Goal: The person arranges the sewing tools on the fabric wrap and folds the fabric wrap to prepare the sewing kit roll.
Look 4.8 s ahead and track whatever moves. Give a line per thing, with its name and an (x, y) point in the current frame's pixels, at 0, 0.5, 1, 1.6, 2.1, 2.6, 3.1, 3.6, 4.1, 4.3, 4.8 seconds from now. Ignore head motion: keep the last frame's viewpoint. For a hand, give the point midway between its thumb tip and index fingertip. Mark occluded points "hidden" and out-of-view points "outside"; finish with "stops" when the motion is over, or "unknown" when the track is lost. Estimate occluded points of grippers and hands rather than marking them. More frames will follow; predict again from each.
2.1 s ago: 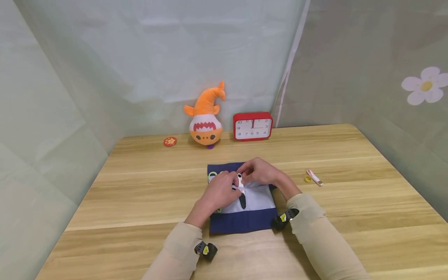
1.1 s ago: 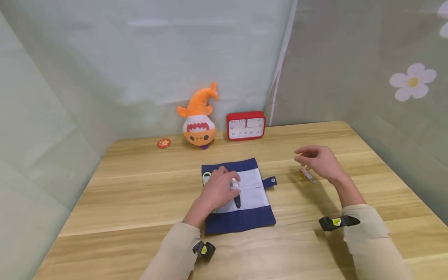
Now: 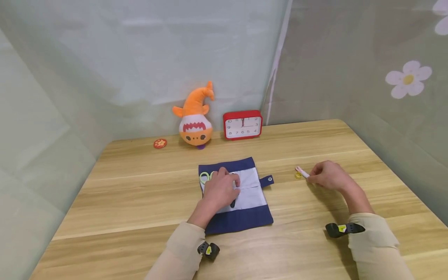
slim pink and white sewing tool: (304, 173) (298, 158) (261, 163) (246, 175) (243, 176) (242, 177) (242, 177) (241, 178) stops
right hand: (302, 181) (296, 165) (263, 165) (240, 167) (238, 168) (235, 169) (234, 170) (234, 170) (233, 171) stops

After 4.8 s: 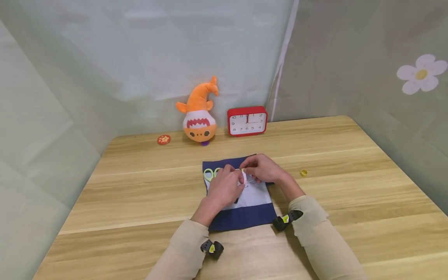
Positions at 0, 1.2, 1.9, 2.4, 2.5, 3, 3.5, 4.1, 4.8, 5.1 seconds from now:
left hand: (236, 186) (236, 188) (236, 187) (235, 187) (235, 187) (235, 187) (235, 186) (242, 180) (249, 184) (249, 184)
right hand: (235, 170) (236, 176) (237, 178) (238, 178) (238, 179) (238, 179) (239, 176) (281, 157) (298, 171) (298, 173)

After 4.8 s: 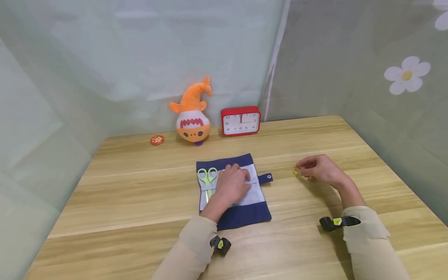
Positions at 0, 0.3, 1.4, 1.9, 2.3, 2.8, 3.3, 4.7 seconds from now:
gold ring thimble: (296, 171) (296, 171) (282, 162) (254, 170) (253, 174) (251, 175) (251, 176) (253, 178)
right hand: (291, 170) (291, 171) (274, 164) (248, 170) (247, 174) (245, 175) (244, 175) (246, 181)

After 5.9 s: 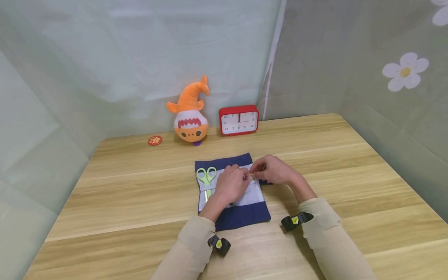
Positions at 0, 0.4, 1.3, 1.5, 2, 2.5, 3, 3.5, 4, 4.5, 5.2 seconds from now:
left hand: (241, 182) (241, 181) (239, 180) (240, 183) (241, 184) (241, 184) (241, 184) (241, 184) (241, 184) (240, 184) (194, 161)
right hand: (245, 175) (244, 176) (244, 181) (244, 181) (245, 183) (245, 184) (245, 184) (245, 184) (245, 184) (250, 172) (259, 210)

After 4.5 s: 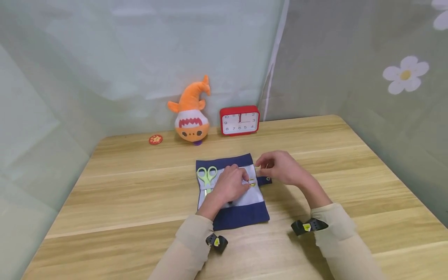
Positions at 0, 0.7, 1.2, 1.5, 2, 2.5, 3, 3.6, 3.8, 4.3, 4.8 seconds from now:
navy and grey fabric wrap: (232, 191) (232, 191) (230, 192) (232, 191) (236, 191) (238, 191) (243, 190) (243, 189) (243, 188) stops
slim pink and white sewing tool: hidden (238, 184) (238, 184) (239, 184) (240, 181) (239, 179) (239, 178) (239, 178) (238, 177) stops
gold ring thimble: (252, 183) (252, 183) (252, 183) (252, 181) (249, 172) (242, 168) (237, 167) (236, 167) stops
left hand: (240, 184) (195, 160) (193, 164) (191, 167) (185, 187) (185, 205) (199, 213) (202, 194) stops
right hand: (251, 172) (259, 210) (256, 218) (260, 214) (273, 192) (269, 174) (262, 161) (260, 173) (260, 171) stops

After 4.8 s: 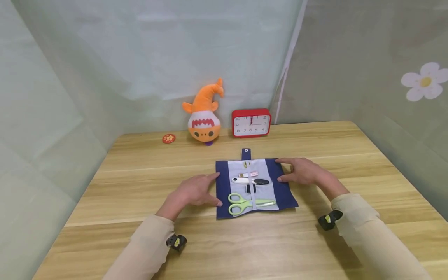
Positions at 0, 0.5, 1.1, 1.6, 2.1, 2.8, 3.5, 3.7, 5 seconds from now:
navy and grey fabric wrap: (253, 186) (253, 186) (253, 186) (252, 185) (252, 180) (252, 177) stops
right hand: (270, 171) (274, 180) (280, 205) (282, 202) (284, 194) (280, 180) (275, 179) (274, 176) (275, 184)

